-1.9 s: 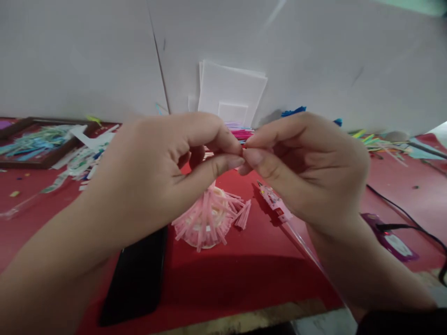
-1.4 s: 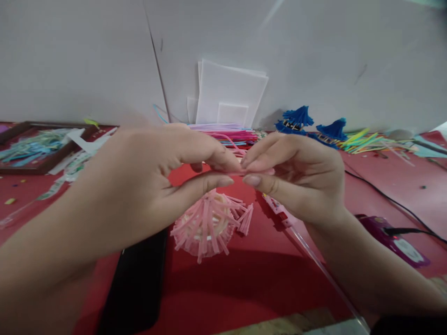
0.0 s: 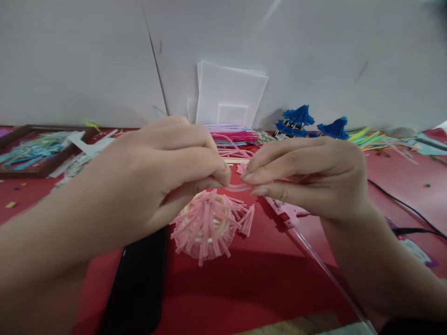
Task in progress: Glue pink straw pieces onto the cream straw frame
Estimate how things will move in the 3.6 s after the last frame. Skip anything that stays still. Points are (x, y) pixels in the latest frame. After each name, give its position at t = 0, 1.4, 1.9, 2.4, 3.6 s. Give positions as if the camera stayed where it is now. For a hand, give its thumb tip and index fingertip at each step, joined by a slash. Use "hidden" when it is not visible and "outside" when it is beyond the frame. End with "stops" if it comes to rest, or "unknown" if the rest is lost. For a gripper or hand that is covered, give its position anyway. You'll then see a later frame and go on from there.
short pink straw piece: (237, 188) (221, 217) (220, 216) (219, 216) (216, 216)
left hand: (209, 171)/(220, 190) (197, 203)/(211, 190) (204, 214)/(210, 191) (192, 213)/(207, 198) (197, 216)/(207, 197)
right hand: (249, 193)/(244, 202) (238, 231)/(233, 234) (238, 235)/(233, 236) (238, 235)/(232, 238) (217, 211)/(221, 209)

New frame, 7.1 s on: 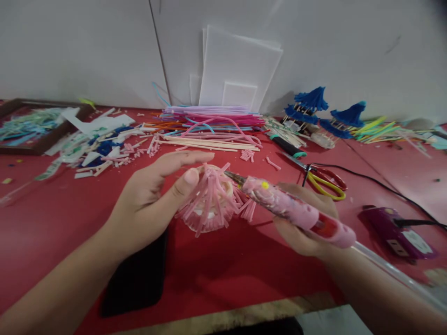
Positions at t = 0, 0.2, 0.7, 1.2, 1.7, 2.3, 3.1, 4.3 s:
pink hot glue gun: (293, 210) (283, 222) (281, 222) (283, 221) (301, 229) (291, 240) (308, 225) (318, 204)
left hand: (201, 176)/(212, 160) (206, 192)/(214, 164) (205, 190)/(212, 166) (204, 189)/(212, 168) (194, 188)/(208, 164) (182, 178)/(195, 158) (191, 184)/(199, 159) unknown
right hand: (273, 212)/(266, 204) (272, 217)/(266, 209) (271, 216)/(267, 211) (274, 216)/(269, 212) (284, 221)/(276, 210) (281, 224)/(282, 229) (298, 219)/(292, 207) (254, 199)/(248, 202)

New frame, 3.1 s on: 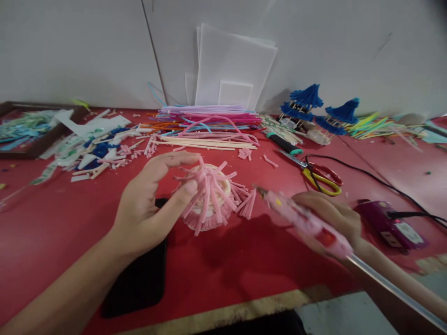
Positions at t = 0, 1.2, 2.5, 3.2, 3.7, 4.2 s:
pink hot glue gun: (305, 221) (314, 199) stops
short pink straw piece: hidden hidden (295, 283) (245, 243) (219, 193) (220, 190)
right hand: (296, 216)/(290, 204) (252, 197)/(246, 200) (255, 294)/(261, 294) (269, 252)/(269, 260) (240, 216)/(238, 223) (238, 214)/(238, 218)

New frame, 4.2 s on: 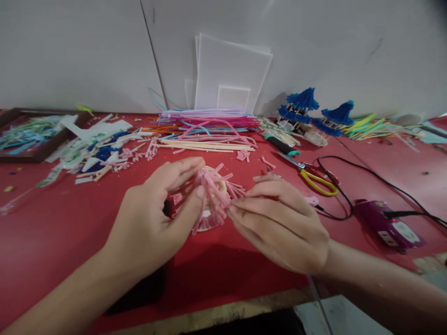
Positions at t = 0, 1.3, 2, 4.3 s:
pink hot glue gun: (309, 200) (309, 200) (309, 200) (285, 222)
left hand: (201, 190)/(199, 163) (212, 187)/(201, 167) (205, 179)/(200, 164) (198, 210)/(188, 166)
right hand: (234, 213)/(234, 217) (227, 207)/(224, 215) (225, 207)/(223, 215) (277, 209)/(271, 209)

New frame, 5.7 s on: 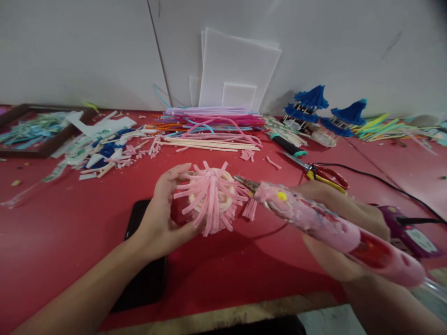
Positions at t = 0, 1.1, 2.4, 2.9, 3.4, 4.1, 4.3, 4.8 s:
pink hot glue gun: hidden (308, 235) (300, 197) stops
short pink straw piece: hidden hidden hidden hidden hidden (241, 129) (236, 132) (256, 149)
left hand: (201, 212)/(192, 168) (203, 212)/(192, 168) (203, 244)/(185, 164) unknown

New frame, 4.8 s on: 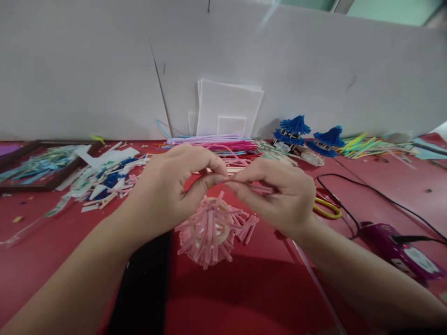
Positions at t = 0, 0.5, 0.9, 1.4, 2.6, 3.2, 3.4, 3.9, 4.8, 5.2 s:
short pink straw piece: (250, 187) (222, 208) (225, 207) (235, 209) (226, 224) (227, 226) (223, 222) (218, 216) hidden hidden
left hand: (216, 172)/(222, 180) (202, 177)/(206, 199) (201, 181)/(200, 198) (208, 178)/(214, 196) (218, 223)/(204, 171) (223, 220)/(206, 174) (221, 222)/(210, 179) (221, 226)/(204, 181) (211, 224)/(216, 196) (211, 222)/(205, 181)
right hand: (227, 185)/(231, 192) (234, 229)/(239, 240) (243, 224)/(257, 236) (259, 224)/(255, 230) (245, 242)/(237, 241) (242, 240)/(239, 245) (231, 218)/(232, 223) (214, 222)/(215, 205) (218, 217)/(213, 216) (220, 214)/(213, 190)

